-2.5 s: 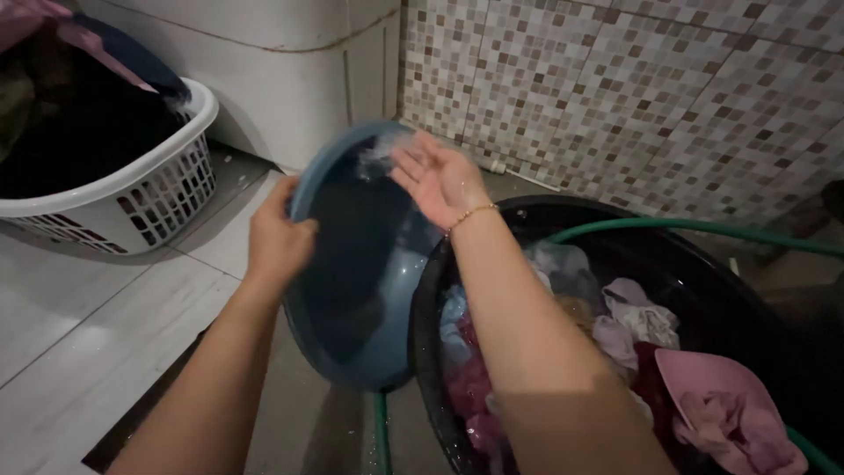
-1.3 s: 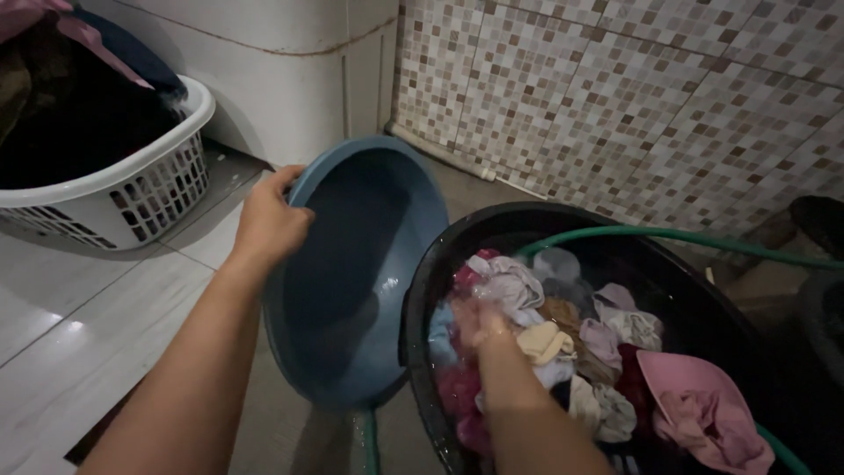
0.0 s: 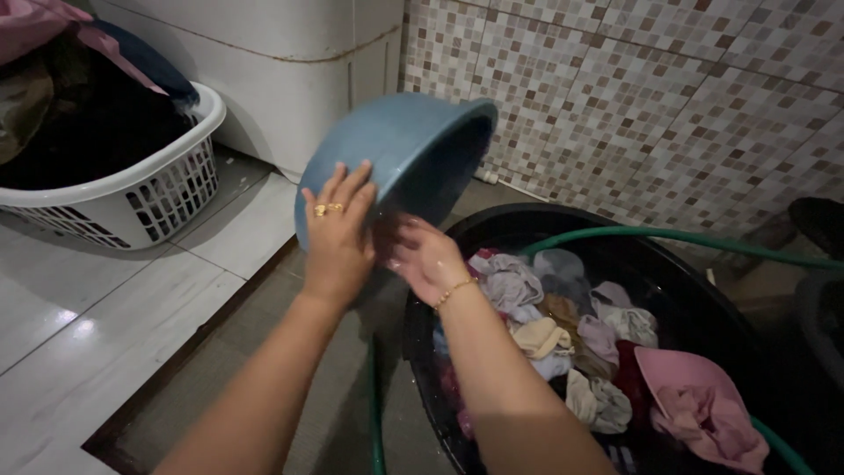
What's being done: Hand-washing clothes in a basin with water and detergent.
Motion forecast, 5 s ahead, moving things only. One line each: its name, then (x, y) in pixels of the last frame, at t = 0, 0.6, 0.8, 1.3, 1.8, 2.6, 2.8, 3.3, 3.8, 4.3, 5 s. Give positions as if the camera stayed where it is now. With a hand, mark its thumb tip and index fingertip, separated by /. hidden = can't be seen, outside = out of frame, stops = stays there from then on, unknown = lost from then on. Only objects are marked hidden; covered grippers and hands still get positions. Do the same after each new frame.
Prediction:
blue plastic basin: (396, 165) (299, 241) (317, 271) (339, 272) stops
crimson red garment: (450, 383) (450, 383) (463, 372) (542, 306) (535, 333) (602, 337) (611, 348) (636, 380) (635, 377) (650, 381) (528, 353)
left hand: (363, 224)/(373, 188) (245, 285)/(192, 271) (255, 320)/(214, 321) (378, 238)/(352, 203) (474, 302)/(475, 297) (480, 293)/(496, 283) (518, 305)/(538, 297) (520, 325)/(534, 324) (478, 304)/(501, 318) (496, 313)/(517, 311) (478, 314)/(474, 301)
right hand: (404, 229)/(390, 217) (445, 335)/(444, 301) (459, 374)/(446, 344) (508, 241)/(501, 232) (512, 323)/(507, 304) (472, 341)/(485, 315) (524, 278)/(536, 283) (540, 313)/(542, 298) (503, 351)/(517, 353) (528, 306)/(535, 309) (474, 363)/(466, 351)

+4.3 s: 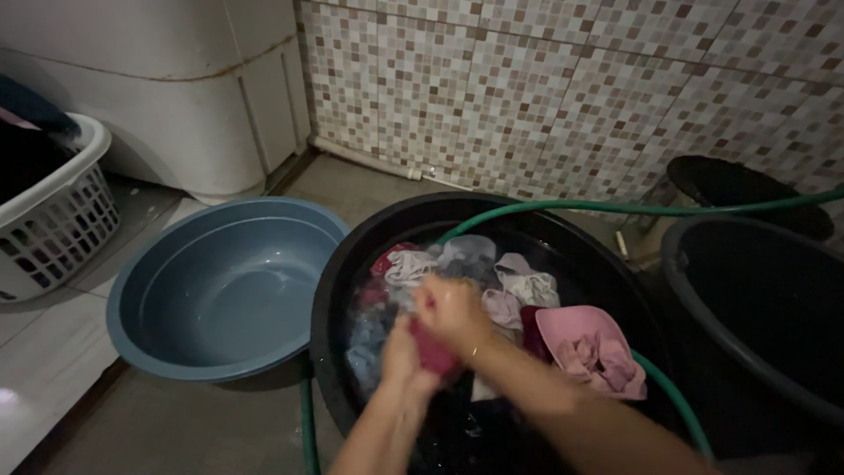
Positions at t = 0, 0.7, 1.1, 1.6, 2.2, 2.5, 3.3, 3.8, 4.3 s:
crimson red garment: (433, 346) (402, 342) (379, 330) (397, 367) (427, 352) (396, 368) (441, 362) (430, 283) (391, 308)
left hand: (407, 312)/(427, 307) (388, 316)/(384, 304) (404, 304)/(419, 306) (399, 331)/(419, 330) (400, 322)/(426, 318) (395, 321)/(417, 333) (435, 314)/(437, 321) (411, 269)/(390, 251) (405, 311)/(398, 306)
right hand: (415, 300)/(423, 302) (403, 364)/(395, 354) (381, 327)/(390, 323) (392, 354)/(398, 352) (404, 333)/(415, 329) (376, 389)/(396, 377) (441, 356)/(439, 343) (445, 250)/(439, 224) (409, 368)/(401, 359)

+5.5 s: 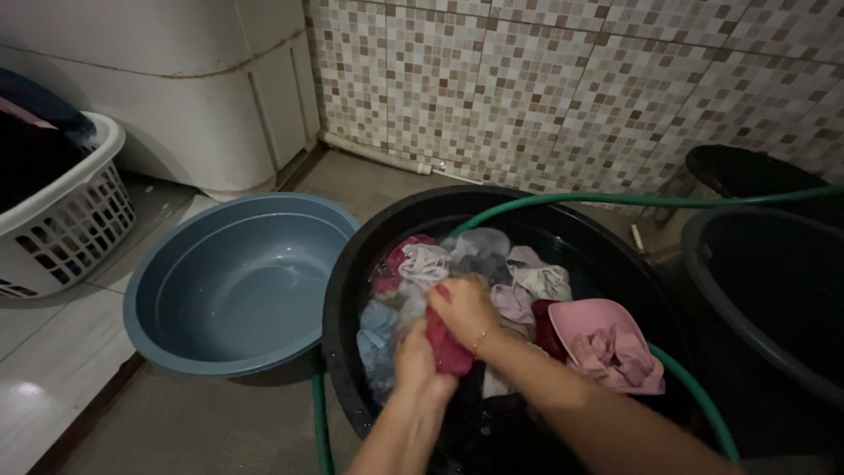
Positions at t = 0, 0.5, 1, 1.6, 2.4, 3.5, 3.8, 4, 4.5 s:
crimson red garment: (446, 340) (411, 358) (423, 346) (450, 351) (462, 307) (428, 316) (316, 214) (296, 283) (296, 283)
pale lavender garment: (449, 368) (449, 368) (449, 368) (449, 368) (449, 368) (449, 368) (449, 368) (449, 368) (427, 357)
left hand: (426, 317)/(437, 308) (399, 318)/(416, 324) (411, 329)/(432, 328) (430, 309)/(458, 314) (487, 270)/(455, 290) (409, 263)/(393, 282) (259, 188)/(266, 210) (305, 211)/(287, 222) (415, 297)/(410, 289)
right hand: (424, 293)/(441, 300) (394, 353)/(400, 345) (416, 330)/(427, 333) (443, 286)/(442, 302) (492, 242)/(431, 267) (417, 275)/(411, 287) (407, 208)/(417, 193) (439, 258)/(439, 243) (448, 343)/(444, 313)

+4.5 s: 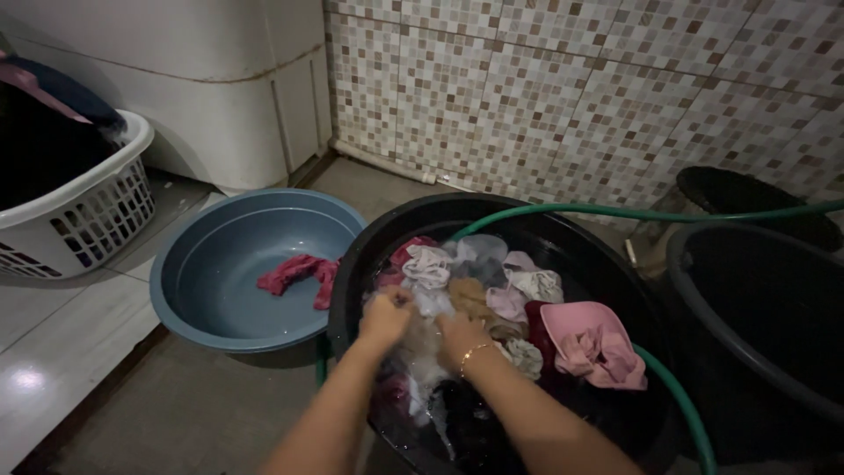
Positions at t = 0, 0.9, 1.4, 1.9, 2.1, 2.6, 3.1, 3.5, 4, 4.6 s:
pale lavender garment: (425, 356) (440, 342) (443, 308) (427, 332) (426, 343) (432, 358) (448, 348) (453, 346) (451, 348) (431, 358)
left hand: (413, 305)/(408, 297) (430, 309)/(423, 309) (420, 308)/(415, 299) (415, 329)/(403, 311) (418, 332)/(405, 318) (413, 339)/(403, 329) (409, 336)/(403, 329) (408, 333)/(402, 327) (407, 335)/(399, 327) (394, 338)/(398, 323)
right hand: (443, 351)/(441, 322) (446, 304)/(446, 305) (453, 273)/(463, 272) (460, 335)/(453, 326) (446, 351)/(445, 333) (451, 339)/(456, 335) (458, 334)/(459, 324) (468, 336)/(469, 324) (446, 343)/(447, 318) (434, 325)/(427, 309)

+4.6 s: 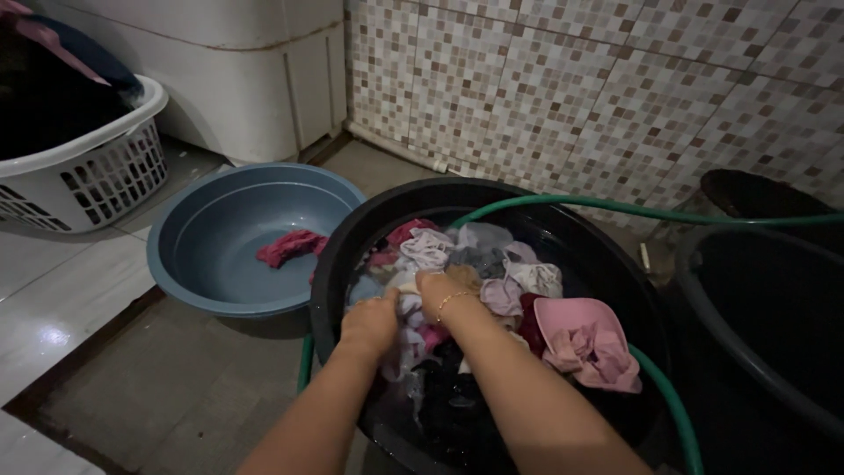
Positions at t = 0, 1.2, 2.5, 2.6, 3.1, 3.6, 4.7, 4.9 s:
pale lavender garment: (410, 321) (426, 294) (439, 222) (449, 194) (432, 264) (432, 286) (454, 271) (444, 275)
left hand: (387, 310)/(394, 297) (415, 302)/(410, 291) (450, 277)/(444, 237) (456, 276)/(454, 254) (415, 239)/(429, 229) (413, 250)/(430, 252) (414, 257)/(408, 238) (415, 263)/(410, 252)
right hand: (429, 302)/(424, 286) (424, 344)/(428, 329) (447, 199)/(439, 201) (479, 149)/(466, 141) (425, 223)/(440, 238) (433, 237)/(435, 247) (456, 242)/(459, 212) (438, 325)/(434, 293)

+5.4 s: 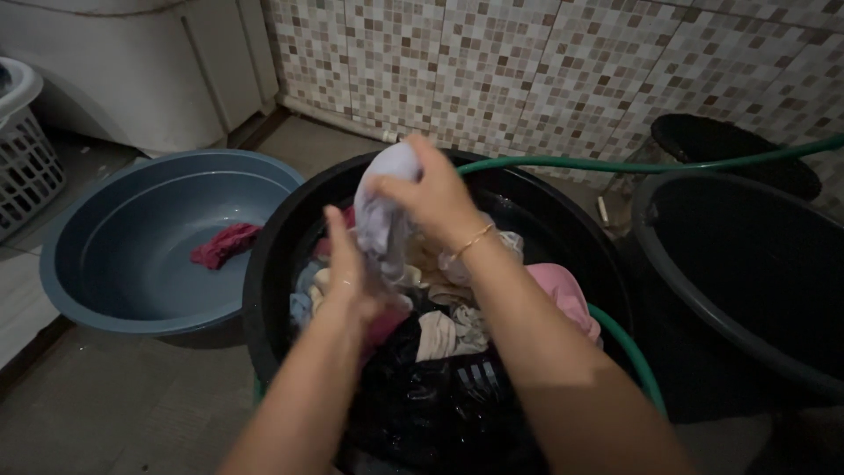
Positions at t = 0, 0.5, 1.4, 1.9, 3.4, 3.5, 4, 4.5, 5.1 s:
pale lavender garment: (384, 205) (366, 262) (394, 245) (428, 210) (366, 216) (364, 213) (220, 132) (255, 211) (255, 211)
left hand: (330, 195)/(391, 205) (358, 229)/(374, 229) (378, 197)/(363, 201) (454, 195)/(427, 198) (347, 210)/(333, 210) (339, 200)/(327, 200) (236, 133)/(179, 98) (290, 263)/(286, 216) (286, 256)/(284, 211)
right hand: (375, 182)/(391, 166) (353, 224)/(372, 230) (395, 204)/(371, 214) (457, 156)/(377, 177) (392, 207)/(403, 193) (402, 204)/(416, 181) (314, 281)/(317, 254) (552, 250)/(571, 205) (588, 256)/(592, 211)

